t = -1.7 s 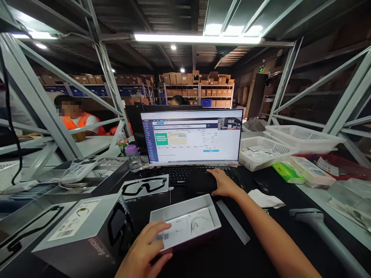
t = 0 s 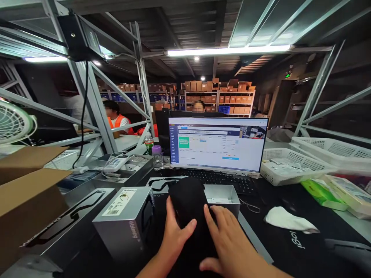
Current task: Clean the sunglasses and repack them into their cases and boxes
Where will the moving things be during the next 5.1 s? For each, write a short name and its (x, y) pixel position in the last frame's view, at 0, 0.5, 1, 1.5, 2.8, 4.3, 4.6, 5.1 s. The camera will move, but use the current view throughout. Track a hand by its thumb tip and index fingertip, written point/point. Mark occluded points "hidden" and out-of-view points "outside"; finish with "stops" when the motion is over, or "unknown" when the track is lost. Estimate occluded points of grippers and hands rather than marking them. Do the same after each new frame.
black zippered glasses case: (190, 212) (215, 234) (194, 215) (176, 211) (201, 214) (210, 256) (225, 247) (219, 246)
gray pouch with blue drawstring: hidden hidden hidden hidden (203, 207) (210, 220) (202, 215) (200, 220)
left hand: (193, 217)/(174, 194) (213, 254)/(209, 206) (193, 211)/(184, 192) (167, 193)/(180, 191) (208, 223)/(204, 206) (201, 231)/(202, 212) (194, 225)/(200, 211) (199, 230)/(206, 222)
right hand: (198, 273)/(201, 212) (215, 200)/(213, 203) (208, 245)/(199, 245) (207, 244)/(206, 254) (215, 224)/(213, 210) (209, 227)/(211, 220) (215, 228)/(210, 201) (214, 226)/(206, 226)

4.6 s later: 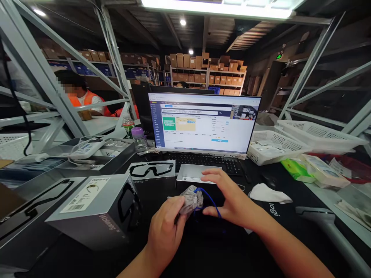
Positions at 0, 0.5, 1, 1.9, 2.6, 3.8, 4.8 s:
black zippered glasses case: (212, 222) (207, 214) stops
gray pouch with blue drawstring: (189, 201) (184, 206) (187, 203) (202, 202) (199, 197) (192, 195) (204, 184)
yellow-framed sunglasses: hidden hidden hidden hidden (197, 197) (221, 191) (258, 153)
left hand: (181, 211)/(187, 198) (186, 214)/(193, 206) (178, 203)/(179, 199) (190, 210)/(200, 211) (187, 204)/(188, 202) (176, 186)/(179, 190) (182, 176)/(177, 176)
right hand: (203, 212)/(198, 186) (201, 209)/(193, 210) (211, 197)/(206, 202) (207, 201)/(202, 197) (211, 195)/(204, 196) (217, 196)/(222, 196) (287, 152)/(281, 154)

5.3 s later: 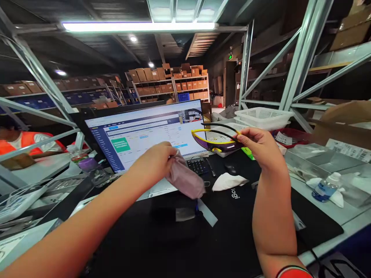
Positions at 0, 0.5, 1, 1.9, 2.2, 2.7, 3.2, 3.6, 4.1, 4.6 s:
gray pouch with blue drawstring: (185, 178) (184, 155) (191, 152) (136, 226) (139, 237) (117, 248) stops
yellow-framed sunglasses: (215, 138) (220, 134) (223, 135) (209, 141) (194, 153) (162, 169) (149, 180) (154, 187) (157, 194) (145, 185)
clear eyeglass insert frame: hidden hidden (208, 186) (213, 215) stops
left hand: (175, 157)/(174, 162) (181, 140)/(182, 144) (181, 141)/(182, 145) (117, 206)/(117, 206) (120, 237)/(127, 213) (127, 225)/(125, 205) (144, 183)/(146, 173) (140, 199)/(141, 181) (141, 206)/(151, 184) (132, 196)/(137, 179)
right hand: (236, 137)/(236, 138) (240, 135)/(240, 135) (243, 134)/(243, 135) (227, 137)/(228, 140) (212, 147)/(212, 149) (182, 162)/(186, 166) (157, 186)/(164, 191) (176, 164)/(182, 157) (162, 188)/(158, 192) (204, 165)/(195, 156)

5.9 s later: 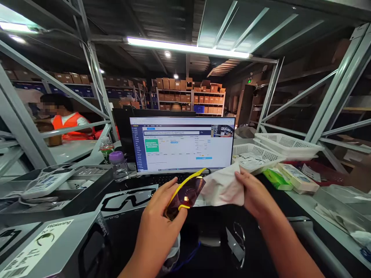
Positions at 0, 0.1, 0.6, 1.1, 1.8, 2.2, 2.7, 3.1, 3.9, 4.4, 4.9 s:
yellow-framed sunglasses: (185, 195) (186, 193) (203, 197) (203, 196) (200, 198) (203, 200) (200, 203) (199, 204) (199, 219) (199, 225) (197, 224)
white cleaning cloth: (223, 188) (212, 191) (198, 235) (205, 216) (200, 223) (205, 219) (203, 220) (214, 209) (222, 211) (211, 221) (210, 221)
left hand: (182, 202)/(182, 185) (184, 202)/(183, 185) (194, 216)/(199, 196) (197, 218)/(201, 194) (197, 216)/(200, 192) (208, 228)/(200, 194) (202, 231)/(200, 197) (190, 217)/(201, 192) (179, 217)/(189, 200) (189, 221)/(199, 209) (185, 218)/(195, 208)
right hand: (233, 175)/(225, 170) (222, 199)/(210, 186) (195, 217)/(216, 227) (204, 200)/(219, 215) (203, 202)/(218, 219) (205, 212)/(226, 218) (198, 217)/(215, 228) (218, 183)/(224, 194) (215, 221)/(235, 217) (205, 244)/(228, 224) (210, 236)/(232, 226)

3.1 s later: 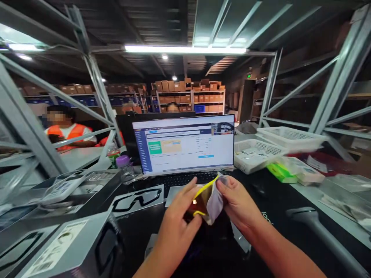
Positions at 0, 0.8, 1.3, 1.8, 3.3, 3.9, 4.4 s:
yellow-framed sunglasses: (201, 199) (202, 213) (202, 219) (200, 218) (200, 217) (198, 214) (200, 217)
white cleaning cloth: (214, 202) (222, 205) (213, 215) (212, 214) (219, 219) (213, 214) (217, 213)
left hand: (193, 212)/(202, 188) (182, 212)/(191, 196) (192, 215)/(200, 204) (188, 213)/(196, 203) (180, 218)/(194, 204) (185, 216)/(196, 202) (184, 213)/(194, 201)
right hand: (217, 179)/(225, 189) (216, 214)/(236, 209) (208, 235)/(229, 216) (212, 228)/(233, 218) (221, 228)/(238, 209) (204, 213)/(227, 207) (216, 227)/(237, 213)

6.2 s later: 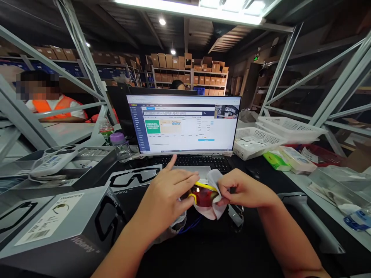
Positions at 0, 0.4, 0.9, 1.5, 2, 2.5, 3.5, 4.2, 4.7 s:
yellow-framed sunglasses: (202, 195) (205, 153) (206, 164) (213, 161) (213, 168) (209, 166) (208, 183) (208, 194) (211, 197)
white cleaning cloth: (216, 195) (211, 174) (207, 191) (215, 175) (219, 180) (206, 189) (238, 153) (234, 182) (237, 173)
left hand: (190, 189)/(202, 181) (181, 173)/(183, 157) (190, 185)/(199, 172) (199, 186)/(203, 177) (204, 191)/(208, 185) (202, 191)/(203, 182) (187, 187)/(196, 186) (187, 193)/(197, 195) (189, 192)/(199, 196)
right hand: (216, 205)/(232, 201) (212, 170)/(229, 174) (198, 186)/(220, 195) (220, 167)/(223, 167) (224, 172)/(225, 170) (206, 179)/(224, 185) (243, 142)/(243, 138) (239, 151)/(242, 162) (235, 153)/(237, 164)

